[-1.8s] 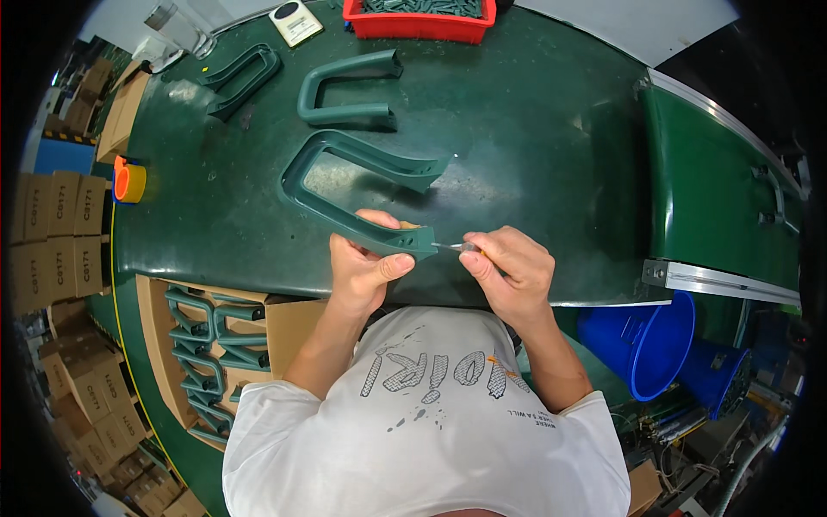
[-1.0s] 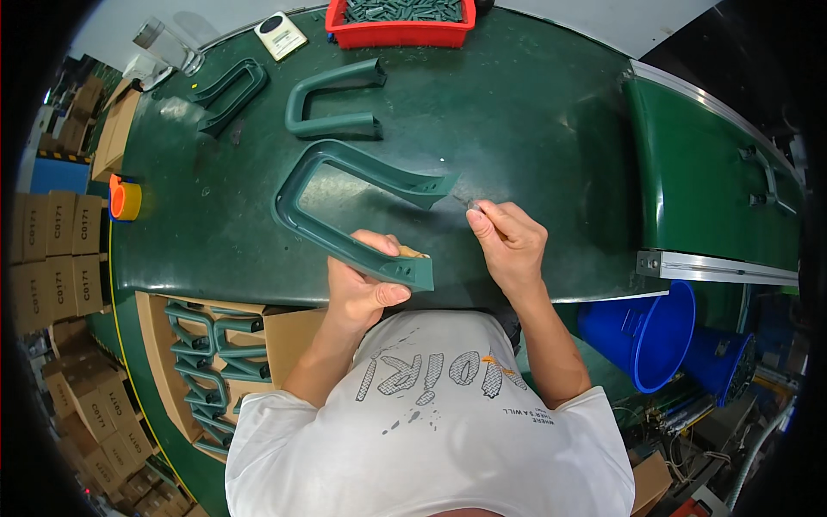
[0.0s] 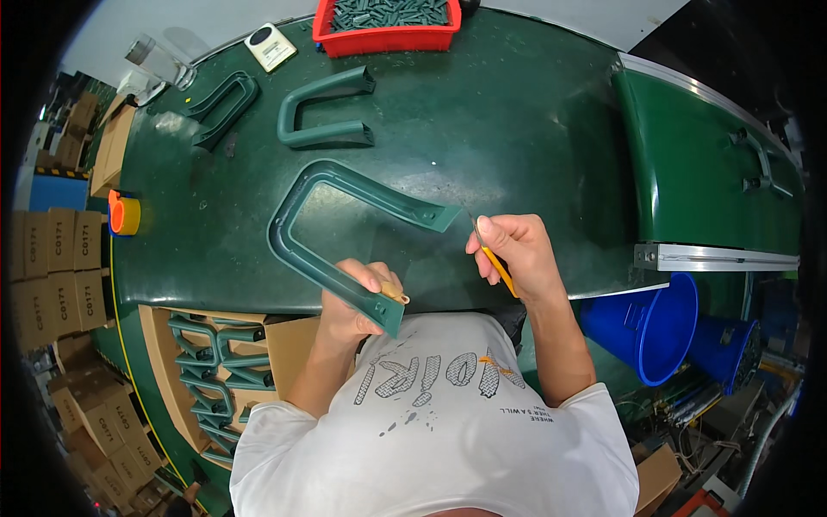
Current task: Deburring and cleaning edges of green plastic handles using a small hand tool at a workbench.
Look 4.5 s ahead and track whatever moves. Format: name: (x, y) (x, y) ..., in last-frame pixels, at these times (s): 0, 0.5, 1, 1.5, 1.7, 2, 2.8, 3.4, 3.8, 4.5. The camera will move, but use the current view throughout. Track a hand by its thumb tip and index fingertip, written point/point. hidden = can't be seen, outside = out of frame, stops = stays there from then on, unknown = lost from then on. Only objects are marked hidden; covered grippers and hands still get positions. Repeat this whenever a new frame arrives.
green U-shaped plastic handle: (289, 207) (287, 210) (241, 224) (341, 200) (246, 254) (189, 431) (232, 399) stops
green U-shaped plastic handle: (286, 118) (286, 118) (286, 118) (286, 118) (286, 118) (286, 118) (286, 118) (428, 239) (429, 262) (435, 244)
yellow utility knife: (492, 258) (489, 256) (507, 263) (529, 241) (527, 227) (516, 213) (492, 228) (485, 232) (470, 233) (473, 224)
left hand: (380, 337)/(373, 284) (383, 335)/(374, 284) (385, 265)/(358, 243) (379, 259)/(358, 246) (322, 269)/(300, 270) (237, 402)/(243, 412) (285, 225)/(265, 207) (341, 201)/(365, 184) (369, 213)/(380, 232) (446, 265)/(431, 268)
right hand: (481, 218)/(473, 253) (478, 217)/(471, 252) (509, 223)/(495, 250) (535, 189)/(519, 209) (529, 177)/(515, 198) (510, 163)/(500, 183) (484, 219)/(473, 203) (464, 227)/(461, 207) (439, 227)/(442, 214) (443, 224)/(444, 232)

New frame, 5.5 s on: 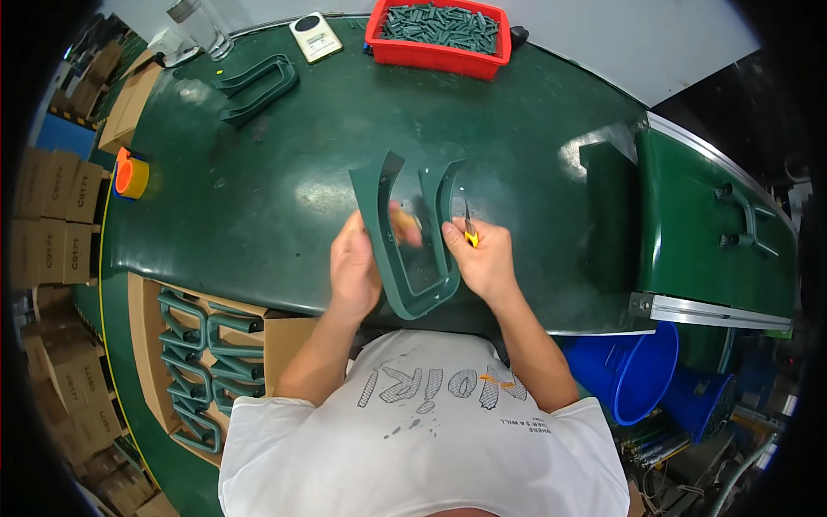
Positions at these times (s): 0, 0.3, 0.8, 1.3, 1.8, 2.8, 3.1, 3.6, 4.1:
green U-shaped plastic handle: (432, 300) (489, 319) (352, 156) (349, 171) (336, 161) (279, 174) (277, 170) (285, 167) (305, 174)
yellow utility knife: (472, 237) (469, 246) (465, 264) (460, 284) (461, 279) (470, 285) (463, 300) (461, 300) (461, 280)
left hand: (381, 235)/(400, 212) (424, 252)/(432, 227) (406, 248)/(399, 232) (409, 275)/(407, 250) (407, 282)/(404, 249) (383, 278)/(380, 246) (380, 281)/(381, 243) (385, 282)/(386, 244) (398, 302)/(402, 262)
right hand: (446, 231)/(449, 235) (458, 259)/(452, 264) (476, 257)/(469, 258) (455, 284)/(467, 278) (456, 283)/(469, 276) (458, 287)/(464, 285) (451, 300)/(454, 296) (450, 300)/(453, 297) (453, 278)/(458, 278)

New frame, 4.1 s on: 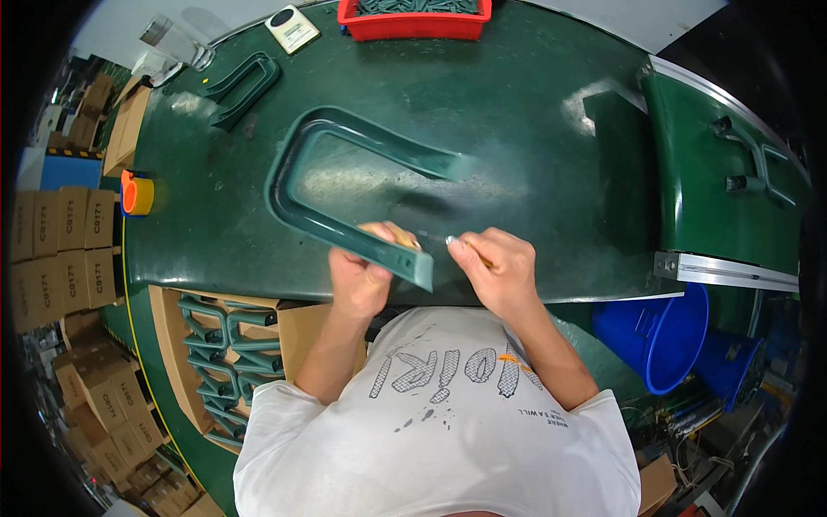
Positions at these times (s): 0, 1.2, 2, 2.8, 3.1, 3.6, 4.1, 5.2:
green U-shaped plastic handle: (287, 162) (302, 148) (304, 153) (311, 149) (311, 156) (312, 157) (321, 146) (232, 399)
yellow utility knife: (465, 248) (481, 253) (478, 251) (501, 221) (502, 215) (512, 263) (505, 269) (515, 203)
left hand: (392, 279)/(395, 236) (379, 239)/(386, 213) (384, 243)/(390, 220) (382, 281)/(398, 241) (379, 290)/(397, 248) (362, 294)/(385, 254) (394, 268)/(398, 240) (275, 436)/(269, 435)
right hand: (456, 247)/(462, 246) (468, 259)/(475, 245) (464, 256)/(476, 243) (489, 219)/(495, 214) (495, 213)/(502, 209) (513, 215)/(495, 249) (496, 233)/(485, 262) (501, 152)/(496, 172)

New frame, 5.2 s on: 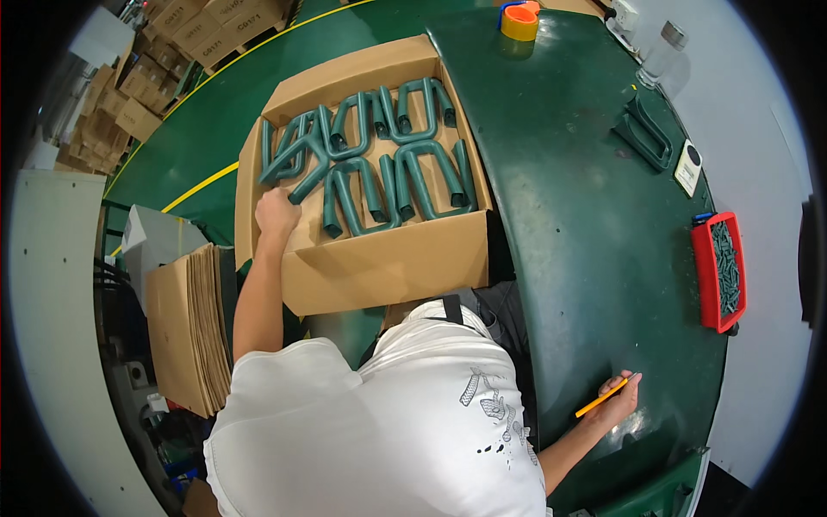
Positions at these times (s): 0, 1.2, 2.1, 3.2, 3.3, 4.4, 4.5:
green U-shaped plastic handle: (314, 146) (314, 246) hidden hidden hidden hidden hidden
green U-shaped plastic handle: (664, 158) (664, 158) (664, 158) (594, 378) (588, 377) (596, 364) (596, 364)
yellow utility knife: (606, 396) (606, 396) (587, 386) (610, 391) (609, 396) (604, 384) (603, 384)
left hand: (292, 206)/(290, 198) (279, 179)/(280, 174) (615, 155)/(625, 143) (594, 345)/(615, 348) (599, 345)/(621, 345) (595, 371)/(596, 370) (595, 370)/(596, 369)
right hand: (642, 374)/(626, 374) (640, 372)/(624, 373) (587, 379)/(594, 369) (613, 370)/(618, 373) (614, 375)/(615, 378) (610, 365)/(600, 367) (609, 364)/(597, 368)

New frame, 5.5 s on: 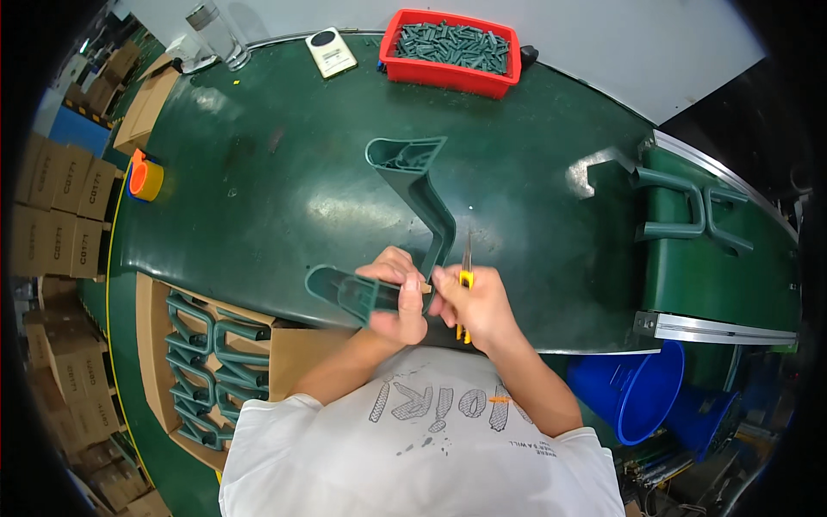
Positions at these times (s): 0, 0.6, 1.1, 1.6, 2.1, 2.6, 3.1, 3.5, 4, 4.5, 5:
green U-shaped plastic handle: (437, 256) (470, 328) (463, 323) (356, 197) (383, 200) (319, 183) (322, 184) (340, 200) (339, 188) (338, 186) (353, 195)
yellow utility knife: (465, 282) (522, 298) (487, 323) (488, 303) (486, 301) (488, 307) (474, 319) (482, 300) (470, 328) (496, 297) (520, 267)
left hand: (416, 278)/(395, 275) (434, 272)/(453, 253) (440, 256)/(442, 240) (441, 291)/(432, 259) (435, 295)/(433, 273) (421, 300)/(418, 262) (422, 305)/(418, 267) (430, 326)/(430, 289) (429, 317)/(431, 280) (424, 309)/(424, 272) (432, 329)/(434, 290)
right hand: (432, 275)/(436, 296) (496, 278)/(483, 264) (466, 306)/(445, 314) (482, 304)/(490, 297) (480, 303)/(491, 298) (484, 311)/(484, 306) (467, 320)/(467, 316) (467, 288)/(471, 288) (468, 318)/(462, 343) (476, 318)/(471, 318) (509, 265)/(515, 256)

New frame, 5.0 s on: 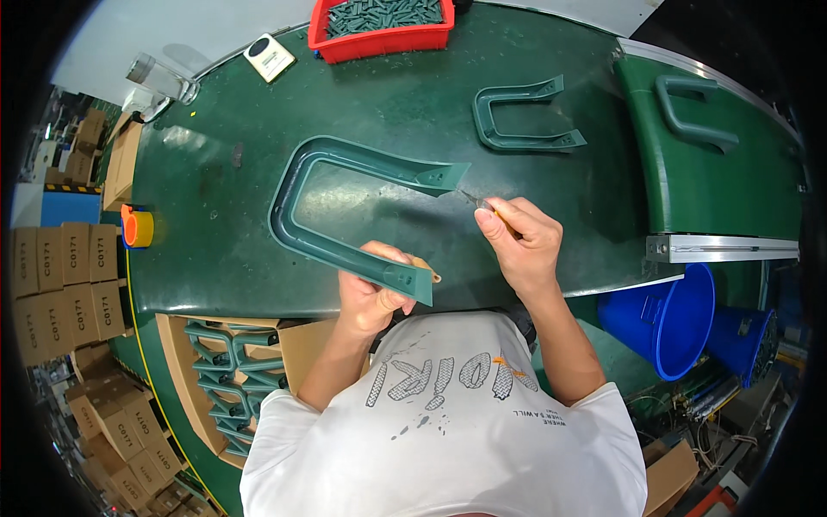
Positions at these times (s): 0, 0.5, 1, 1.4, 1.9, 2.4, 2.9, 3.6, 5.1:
green U-shaped plastic handle: (287, 189) (291, 202) (292, 202) (291, 205) (303, 190) (201, 424) (270, 465) (275, 449) hidden
green U-shaped plastic handle: (482, 118) (482, 118) (482, 118) (482, 118) (482, 118) (482, 118) (482, 118) (482, 118) (411, 123)
green U-shaped plastic handle: (665, 106) (665, 106) (665, 106) (665, 106) (665, 106) (665, 106) (665, 106) (665, 106) (587, 83)
yellow utility knife: (494, 212) (501, 201) (512, 262) (507, 266) (469, 267) (494, 226) (494, 225) (494, 224) (446, 216)
left hand: (404, 300)/(403, 258) (407, 312)/(410, 274) (391, 321)/(397, 288) (392, 323)/(396, 289) (394, 289)/(395, 265) (264, 409)/(267, 417) (286, 436)/(294, 441) (283, 426)/(288, 428) (432, 168)/(435, 142)
right hand: (479, 213)/(486, 201) (488, 198)/(496, 191) (503, 212)/(487, 254) (495, 221)/(484, 261) (468, 259)/(472, 279) (476, 169)/(472, 196) (472, 172)/(470, 197) (474, 173)/(471, 197) (580, 146)/(587, 132)

